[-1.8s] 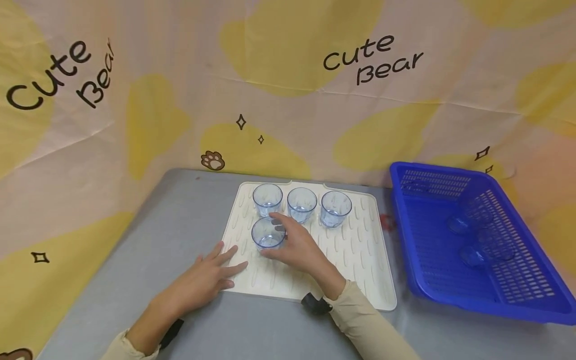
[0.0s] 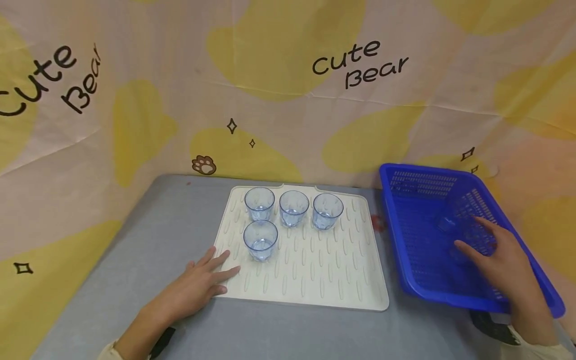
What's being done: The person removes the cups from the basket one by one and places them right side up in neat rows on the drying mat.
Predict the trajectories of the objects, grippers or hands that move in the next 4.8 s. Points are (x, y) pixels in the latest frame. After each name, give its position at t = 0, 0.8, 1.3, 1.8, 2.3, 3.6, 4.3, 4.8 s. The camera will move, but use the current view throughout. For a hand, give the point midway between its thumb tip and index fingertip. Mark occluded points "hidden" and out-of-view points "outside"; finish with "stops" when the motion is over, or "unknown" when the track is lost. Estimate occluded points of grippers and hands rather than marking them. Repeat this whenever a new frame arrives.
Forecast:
clear blue cup: (473, 243) (468, 250) (458, 255) (463, 250) (459, 248) (413, 232) (337, 233) (310, 237)
right hand: (463, 227) (461, 239) (455, 249) (456, 244) (449, 240) (404, 226) (327, 230) (300, 235)

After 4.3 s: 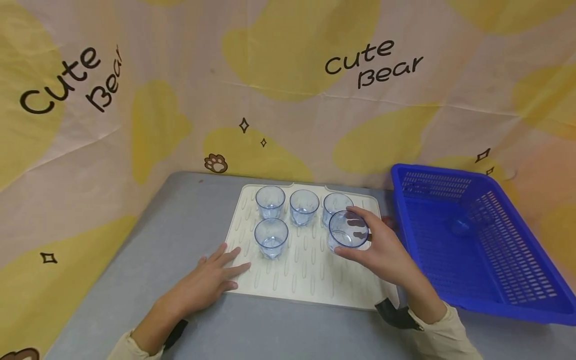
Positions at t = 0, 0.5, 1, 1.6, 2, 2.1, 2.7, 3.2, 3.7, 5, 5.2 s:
clear blue cup: (347, 232) (320, 236) (310, 241) stops
clear blue cup: (470, 219) (470, 219) (470, 219) (470, 219) (470, 219) (470, 219) (470, 219) (470, 219) (471, 216) (458, 212) (451, 210)
right hand: (337, 229) (310, 233) (302, 238) (302, 238) (302, 237) (304, 236) (402, 183) (456, 190) (470, 202) (450, 207) (444, 207)

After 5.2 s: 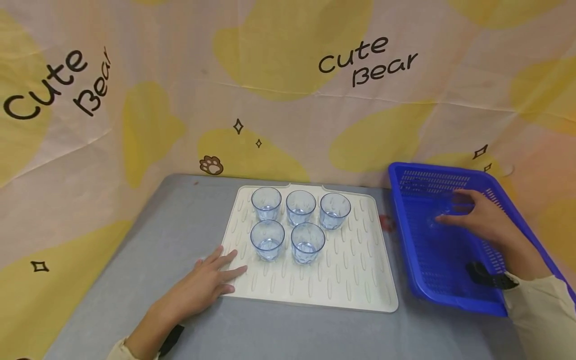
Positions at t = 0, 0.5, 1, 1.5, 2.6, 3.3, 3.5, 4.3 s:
clear blue cup: (449, 210) (446, 212) (425, 216) (398, 227) (355, 248) (344, 245) (345, 245) hidden
right hand: (442, 206) (441, 203) (418, 209) (387, 223) (346, 244) (338, 240) (338, 241) unknown

